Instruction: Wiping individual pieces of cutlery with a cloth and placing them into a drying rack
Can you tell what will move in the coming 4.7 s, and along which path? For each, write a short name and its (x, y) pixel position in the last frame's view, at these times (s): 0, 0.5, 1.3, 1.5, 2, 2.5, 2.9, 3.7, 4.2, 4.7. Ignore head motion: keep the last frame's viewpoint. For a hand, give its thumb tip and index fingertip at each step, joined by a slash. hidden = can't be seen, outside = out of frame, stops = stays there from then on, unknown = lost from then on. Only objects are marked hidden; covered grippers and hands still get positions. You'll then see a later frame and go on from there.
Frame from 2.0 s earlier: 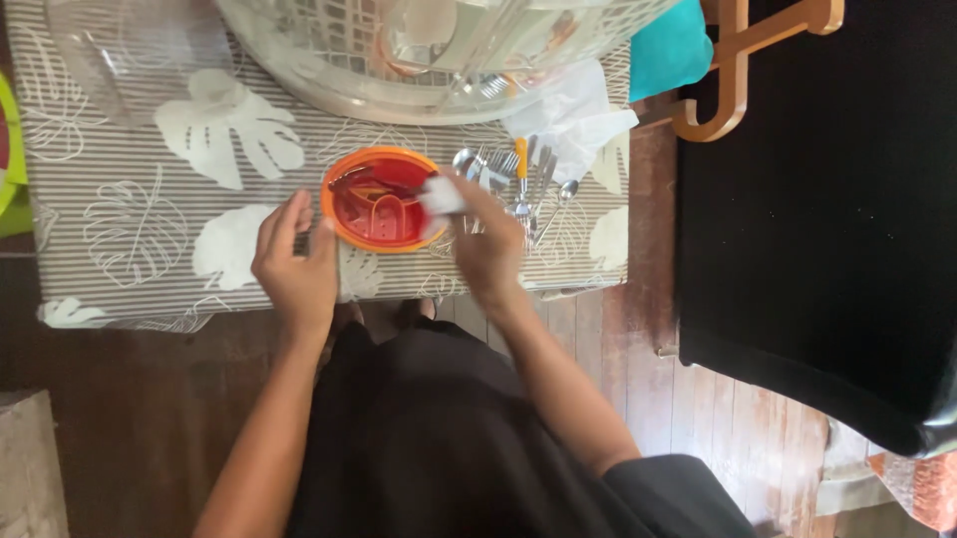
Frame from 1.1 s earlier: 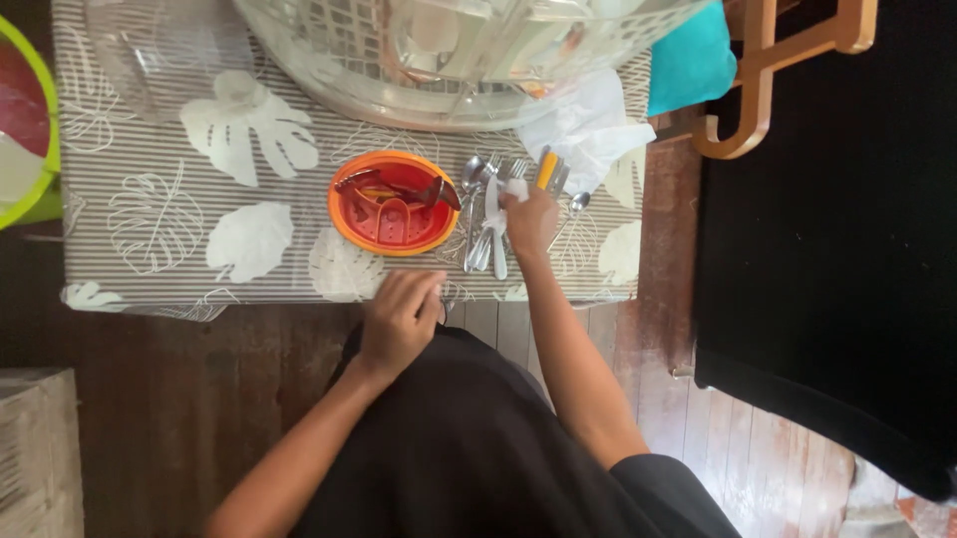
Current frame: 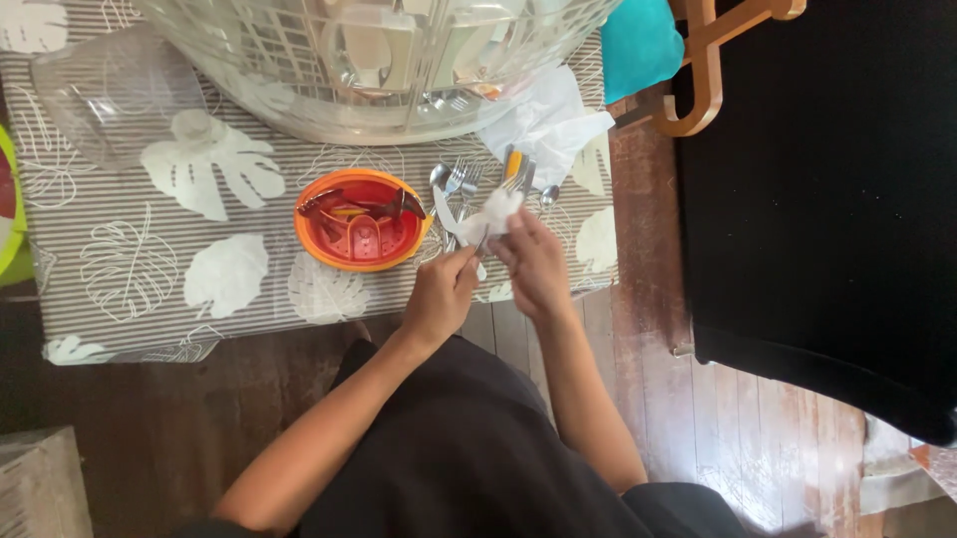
crumpled white wiping tissue: (493, 214) (463, 213) (332, 224) (312, 219) (435, 283) (457, 218) (515, 209) (492, 211) (448, 227) (334, 234)
steel fork: (492, 221) (456, 253) (325, 219) (316, 213) (301, 220) (301, 220) (301, 220) (301, 220) hidden hidden
steel fork: hidden hidden hidden hidden hidden hidden (521, 178) (449, 243) (404, 228) (306, 219)
left hand: (477, 261)/(484, 260) (439, 288)/(453, 293) (307, 242)/(294, 210) (284, 230)/(267, 197) (260, 231)/(228, 192) (376, 294)/(376, 280) (480, 261)/(474, 235) (430, 276)/(435, 305) (381, 273)/(389, 249) (330, 233)/(320, 214)
right hand: (512, 212)/(504, 203) (464, 211)/(476, 192) (331, 202)/(309, 190) (314, 212)/(289, 201) (424, 258)/(430, 248) (446, 199)/(457, 199) (517, 179)/(527, 177) (462, 210)/(474, 194) (427, 233)/(414, 206) (354, 218)/(310, 218)

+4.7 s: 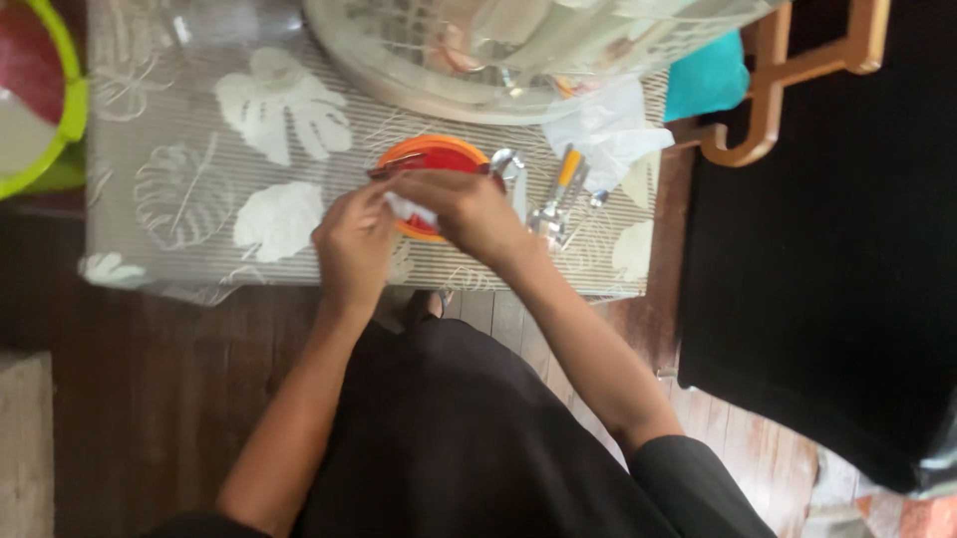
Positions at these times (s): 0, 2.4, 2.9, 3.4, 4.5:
crumpled white wiping tissue: (408, 208) (475, 227) (466, 219) (488, 240) (500, 213)
yellow-handled fork: (527, 171) (527, 171) (527, 171) (527, 171) (501, 242)
left hand: (390, 207)/(387, 186) (469, 243)/(466, 223) (459, 236)/(456, 223) (473, 272)/(480, 237) (467, 256)/(468, 249)

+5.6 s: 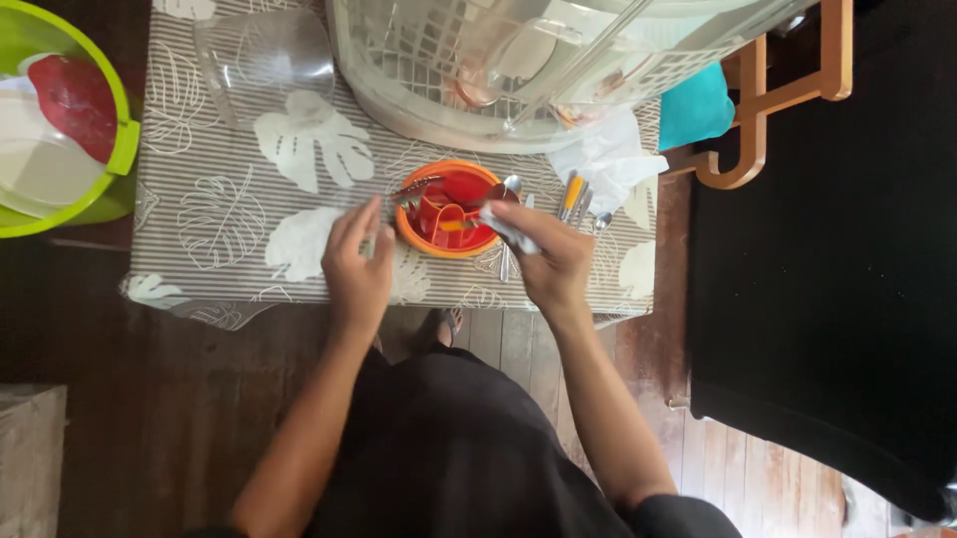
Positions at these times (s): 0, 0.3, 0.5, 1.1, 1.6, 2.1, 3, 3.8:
crumpled white wiping tissue: (505, 229) (432, 204) (422, 208) (505, 227) (554, 243) (546, 208) (571, 182) (531, 240)
yellow-handled fork: (473, 223) (413, 217) (397, 209) stops
steel spoon: (508, 217) (508, 217) (508, 217) (494, 221) (518, 233) (516, 248) (536, 231) (535, 237)
left hand: (391, 230)/(386, 209) (389, 224)/(377, 191) (383, 240)/(370, 214) (488, 251)/(489, 243) (505, 269)/(506, 257) (506, 280)/(508, 266) (509, 272)/(513, 260) (563, 187)/(566, 191)
right hand: (487, 228)/(494, 208) (436, 213)/(423, 189) (443, 229)/(426, 186) (489, 231)/(501, 234) (545, 234)/(534, 237) (539, 209)/(546, 199) (570, 190)/(569, 185) (526, 244)/(530, 219)

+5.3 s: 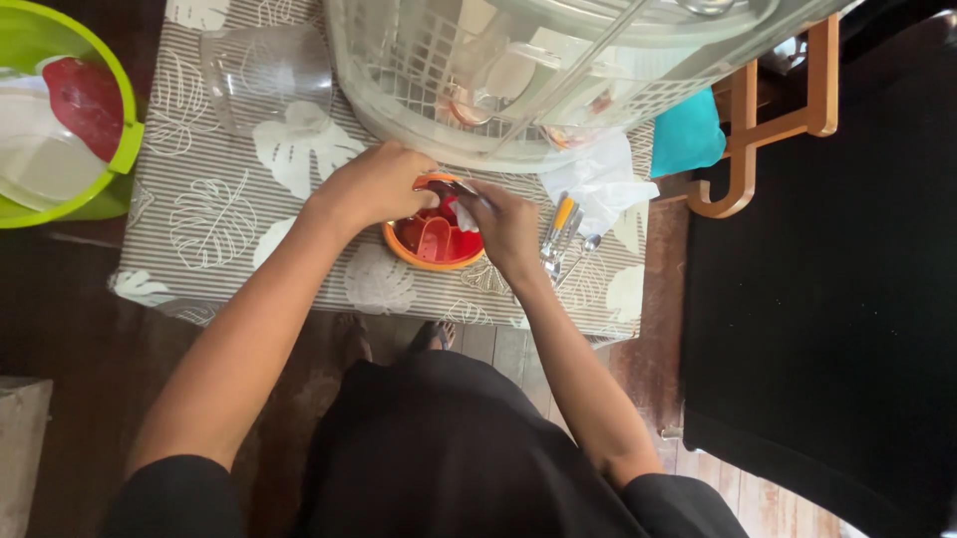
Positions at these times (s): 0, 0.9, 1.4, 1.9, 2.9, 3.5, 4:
crumpled white wiping tissue: (467, 214) (485, 233) (450, 215) (508, 249) (540, 265) (569, 280) (618, 281)
steel spoon: (453, 190) (469, 209) hidden hidden (493, 226) stops
steel spoon: hidden hidden hidden hidden (554, 252) (574, 253) (605, 265)
yellow-handled utensil: (561, 220) (561, 220) (561, 220) (561, 220) (585, 232) (604, 219) (604, 219)
left hand: (436, 206)/(432, 186) (443, 189)/(444, 197) (424, 195)/(418, 191) (410, 226)/(428, 195) (463, 215)/(484, 186) (436, 209)/(437, 207) (482, 207)/(485, 190)
right hand: (461, 198)/(464, 183) (471, 235)/(480, 200) (446, 195)/(440, 175) (520, 236)/(516, 219) (534, 280)/(535, 272) (568, 274)/(566, 271) (623, 272)/(622, 264)

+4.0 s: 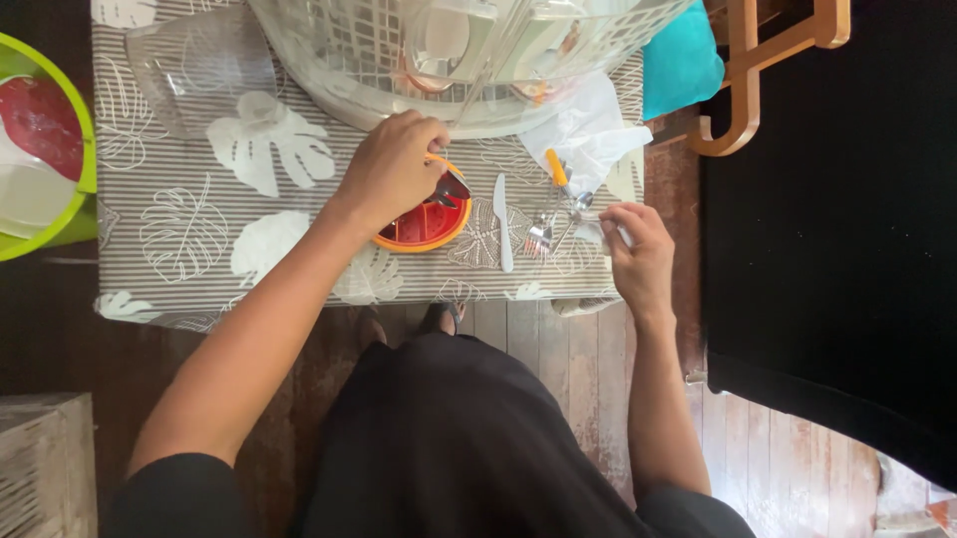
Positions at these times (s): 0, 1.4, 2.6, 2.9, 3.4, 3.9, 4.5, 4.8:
crumpled white wiping tissue: (598, 233) (603, 250) (554, 212) (531, 233) (524, 244) (571, 194) (471, 146) (398, 174)
steel spoon: (583, 217) (540, 237) (496, 243) (498, 236) (509, 269) (478, 269) (415, 161) (373, 172)
left hand: (439, 170)/(440, 150) (406, 162)/(401, 167) (491, 271)/(490, 286) (489, 275)/(501, 292) (498, 289)/(505, 309) (464, 303)/(478, 312) (364, 233)/(353, 211) (376, 228)/(360, 203)
right hand: (603, 222)/(600, 214) (581, 245)/(576, 240) (566, 203)/(559, 181) (549, 243)/(557, 205) (516, 243)/(522, 231) (562, 187)/(568, 183) (469, 139)/(443, 128) (419, 176)/(382, 161)

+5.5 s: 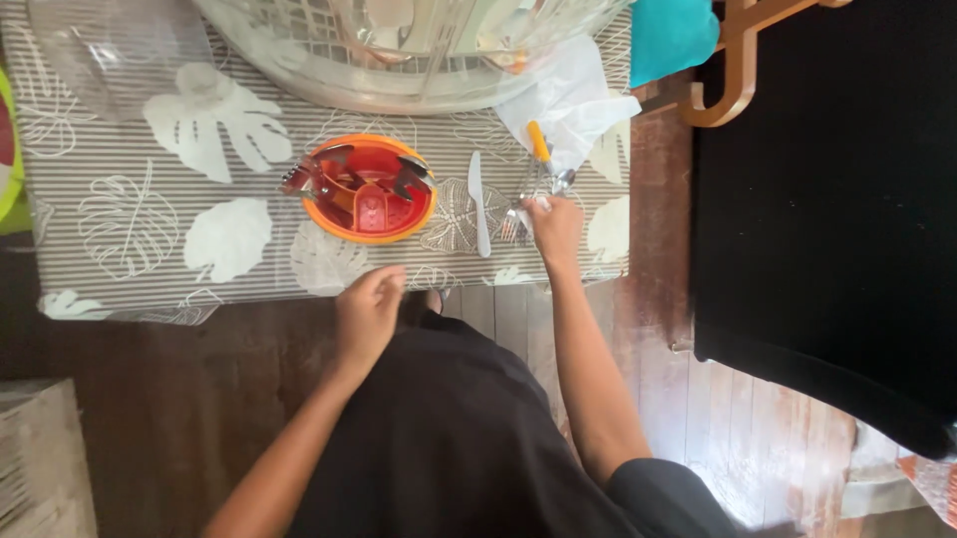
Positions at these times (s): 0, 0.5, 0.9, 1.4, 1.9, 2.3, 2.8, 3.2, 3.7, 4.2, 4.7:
crumpled white wiping tissue: (534, 206) (562, 249) (584, 204) (490, 222) (467, 205) (339, 216) (541, 227) (502, 234) (531, 201) (621, 174) (545, 197)
steel fork: (519, 214) (555, 263) (533, 259) (471, 252) (436, 228) (343, 214) (343, 182) stops
steel fork: (528, 179) (528, 179) (528, 179) (528, 179) (528, 179) (528, 179) (528, 179) (528, 179) (551, 189) (567, 231) (508, 251)
left hand: (400, 280)/(402, 269) (491, 260)/(517, 244) (500, 282)/(496, 276) (459, 276)/(467, 290) (412, 264)/(415, 250) (369, 225)/(356, 208) (382, 270)/(380, 262) (469, 263)/(470, 258) (496, 258)/(507, 250) (530, 250)/(523, 263) (502, 256)/(509, 278)
right hand: (525, 200)/(537, 213) (542, 251)/(546, 250) (583, 198)/(577, 178) (468, 224)/(485, 191) (461, 205)/(449, 186) (370, 201)/(337, 197) (523, 223)/(535, 230) (488, 240)/(506, 247) (513, 207)/(528, 218) (602, 182)/(595, 180) (522, 196)/(527, 181)

